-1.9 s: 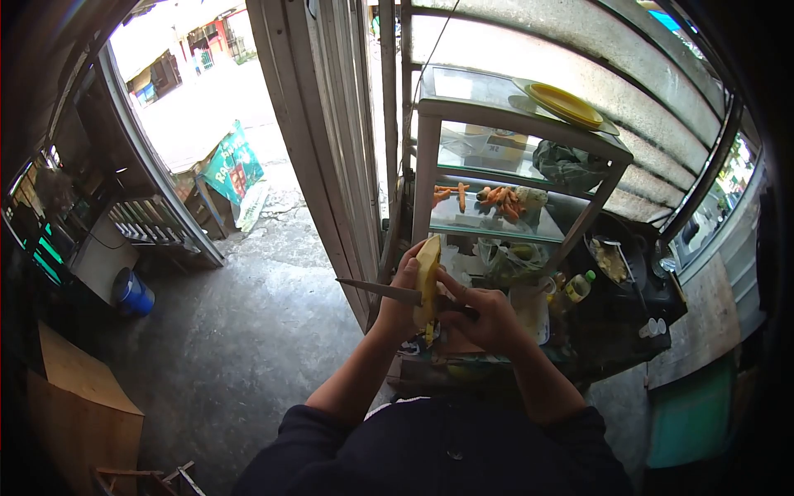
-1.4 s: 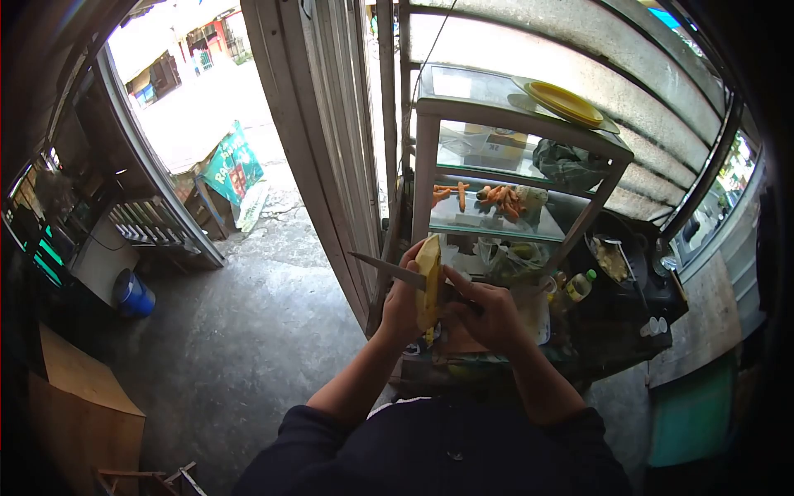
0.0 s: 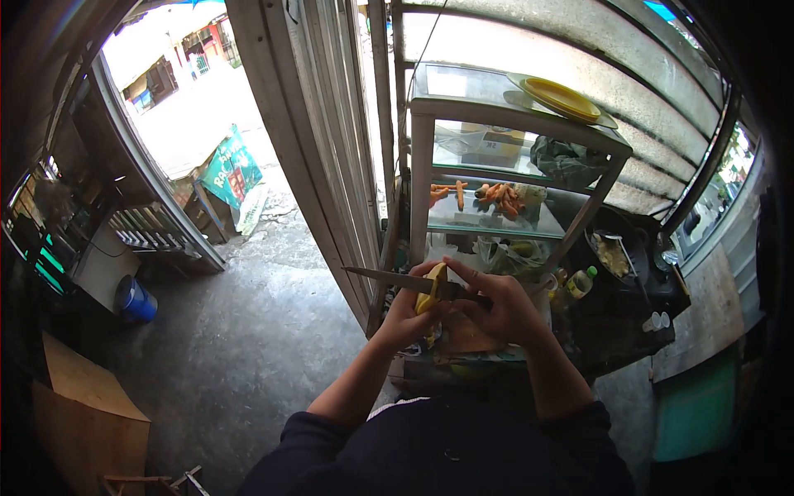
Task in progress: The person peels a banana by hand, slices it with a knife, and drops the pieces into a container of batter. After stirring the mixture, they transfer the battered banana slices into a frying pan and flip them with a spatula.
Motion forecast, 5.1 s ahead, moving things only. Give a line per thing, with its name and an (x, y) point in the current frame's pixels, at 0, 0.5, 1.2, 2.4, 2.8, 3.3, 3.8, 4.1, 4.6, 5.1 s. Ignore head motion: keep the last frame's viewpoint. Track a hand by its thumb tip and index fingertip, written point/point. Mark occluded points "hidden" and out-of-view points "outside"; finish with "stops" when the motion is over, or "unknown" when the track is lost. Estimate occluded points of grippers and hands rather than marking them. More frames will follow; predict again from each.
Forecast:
banana: (428, 293) (429, 298) (402, 271) (402, 273) (407, 279) (414, 280) (406, 271) (400, 269) (411, 269) (414, 273)
kitchen knife: (416, 284) (422, 268) (466, 217) (388, 317) (391, 329) (394, 327) (391, 315) (391, 312) (390, 298) (396, 298)
left hand: (447, 305)/(436, 263) (446, 312)/(438, 273) (423, 278)/(407, 257) (388, 251)/(410, 246) (394, 259)/(417, 258) (400, 261)/(425, 258) (390, 253)/(414, 249) (381, 251)/(405, 249) (386, 252)/(416, 245) (395, 256)/(423, 245)
right hand: (457, 309)/(449, 255) (456, 302)/(449, 260) (441, 256)/(441, 259) (423, 333)/(412, 285) (425, 336)/(409, 291) (431, 336)/(413, 294) (427, 327)/(417, 281) (428, 325)/(419, 275) (427, 321)/(419, 272) (438, 318)/(427, 279)

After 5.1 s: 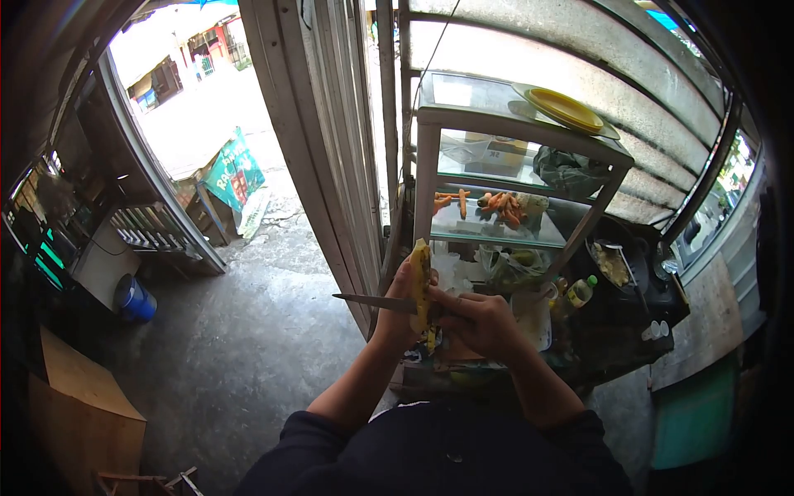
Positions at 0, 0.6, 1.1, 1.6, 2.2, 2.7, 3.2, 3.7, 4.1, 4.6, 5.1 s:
banana: (419, 280) (426, 282) (425, 287) (426, 290) (436, 308) (432, 306) (434, 306) (436, 306) (426, 292) (406, 279) (403, 275)
kitchen knife: (401, 305) (404, 302) (406, 322) (407, 307) (421, 275) (415, 292) (413, 298) (421, 274) (407, 286) (436, 242) (394, 317)
left hand: (401, 263)/(428, 252) (405, 269)/(434, 253) (405, 272)/(430, 256) (401, 278)/(426, 261) (416, 286)/(442, 269) (411, 281)/(444, 278) (418, 286)/(443, 269) (422, 283)/(449, 282) (436, 298)/(433, 271) (428, 287)/(407, 262) (388, 257)/(400, 241)
right hand: (442, 325)/(432, 286) (441, 324)/(438, 275) (448, 336)/(439, 273) (446, 328)/(440, 273) (456, 309)/(453, 264) (453, 319)/(451, 264) (455, 320)/(451, 259) (457, 300)/(452, 257) (444, 305)/(437, 267) (461, 273)/(455, 252) (427, 333)/(421, 285)

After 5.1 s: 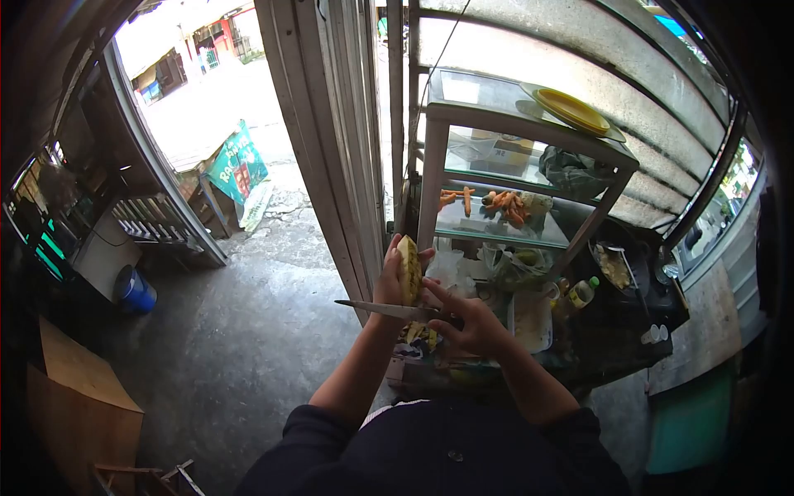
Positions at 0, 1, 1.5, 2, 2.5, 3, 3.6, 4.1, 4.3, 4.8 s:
banana: (408, 270) (424, 272) (426, 270) (427, 272) (424, 273) (422, 267) (424, 271) (431, 274) stops
kitchen knife: (399, 311) (398, 309) (410, 287) (425, 282) (397, 316) (397, 297) (399, 301) (406, 300) stops
left hand: (395, 251)/(406, 236) (414, 251)/(436, 244) (417, 247)/(439, 239) (426, 257)/(450, 246) (413, 247)/(438, 240) (407, 246)/(434, 239) (406, 242)/(432, 238) (421, 245)/(439, 230) (420, 249)/(439, 234) (418, 251)/(437, 236)
right hand: (432, 328)/(427, 280) (434, 326)/(425, 287) (440, 317)/(432, 289) (457, 305)/(434, 295) (439, 333)/(428, 285) (438, 319)/(428, 283) (442, 320)/(431, 285) (445, 322)/(439, 277) stops

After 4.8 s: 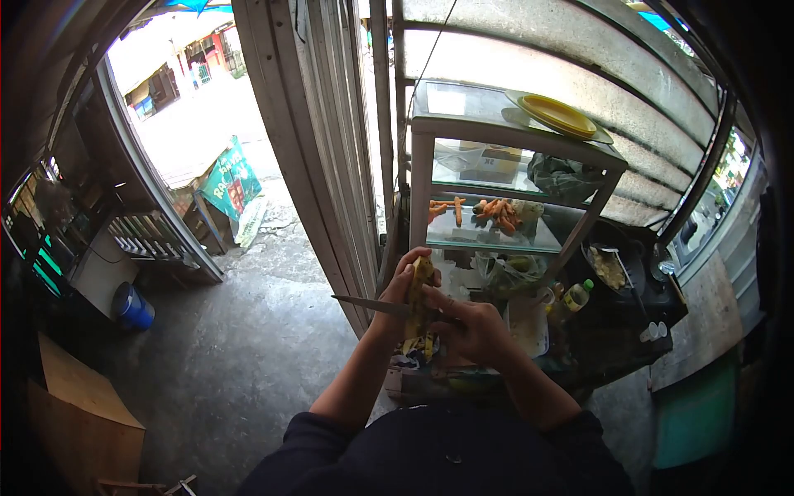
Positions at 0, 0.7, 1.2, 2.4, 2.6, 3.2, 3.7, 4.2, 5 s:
banana: (419, 291) (420, 292) (419, 290) (423, 287) (422, 283) (423, 297) (431, 292) (431, 301) (432, 316)
kitchen knife: (397, 310) (398, 310) (401, 295) (404, 301) (404, 298) (409, 294) (409, 297) (417, 291) (424, 274)
left hand: (406, 266)/(424, 250) (410, 264)/(429, 252) (407, 266)/(425, 250) (449, 325)/(425, 248) (445, 308)/(424, 249) (440, 327)/(433, 261) (444, 308)/(437, 265) (445, 316)/(441, 270) (436, 346)/(447, 306)
right hand: (437, 331)/(429, 286) (435, 332)/(430, 276) (437, 321)/(429, 278) (447, 323)/(436, 276) (443, 321)/(434, 281) (448, 321)/(443, 271) (451, 314)/(447, 266) (460, 314)/(451, 272) (459, 307)/(446, 271)

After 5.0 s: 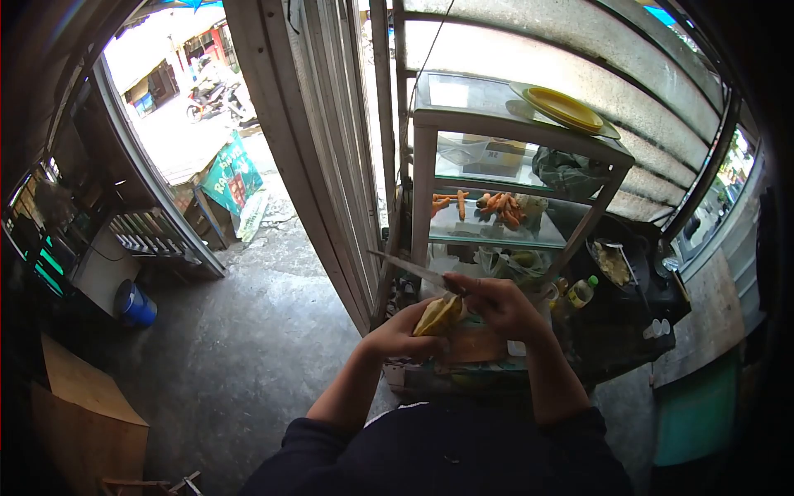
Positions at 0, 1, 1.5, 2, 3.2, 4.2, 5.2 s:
banana: (435, 316) (389, 299) (418, 298) (413, 304) (409, 323) (463, 345) (468, 342)
kitchen knife: (427, 274) (409, 297) (399, 327) (398, 305) (419, 252) (489, 379) (480, 347)
left hand: (439, 347)/(451, 306) (378, 277)/(400, 275) (415, 276)/(439, 277) (404, 279)/(426, 284) (403, 299)/(429, 299) (466, 357)/(461, 342) (451, 359)/(446, 364)
right hand: (463, 307)/(450, 271) (421, 312)/(416, 281) (434, 341)/(427, 296) (437, 331)/(424, 299) (453, 289)/(443, 263) (496, 384)/(493, 382) (483, 366)/(494, 344)

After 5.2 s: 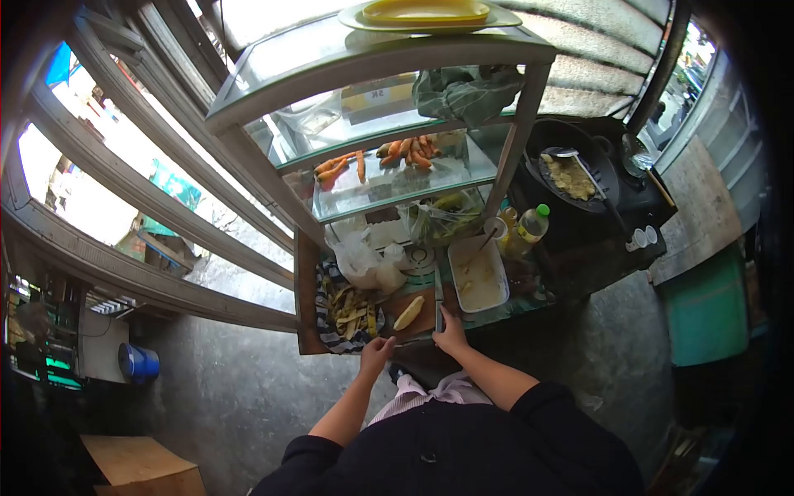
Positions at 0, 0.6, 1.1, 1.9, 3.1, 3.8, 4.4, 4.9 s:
metal spatula with black handle: (595, 185) (595, 185) (606, 176) (615, 162) (625, 190) (623, 172) (608, 178) (609, 171)
left hand: (393, 339)/(392, 343) (427, 325)/(430, 329) (470, 272)/(472, 271) (509, 241)/(511, 240) (491, 247)/(494, 246) (484, 251)/(487, 249) (495, 246)/(498, 244) (490, 260)/(492, 258)
right hand: (434, 335)/(442, 306) (560, 289)/(555, 280) (629, 215)/(629, 197) (642, 185)/(637, 177) (658, 210)/(651, 201) (658, 200)/(648, 194) (641, 207)/(633, 200) (639, 190)/(633, 178)

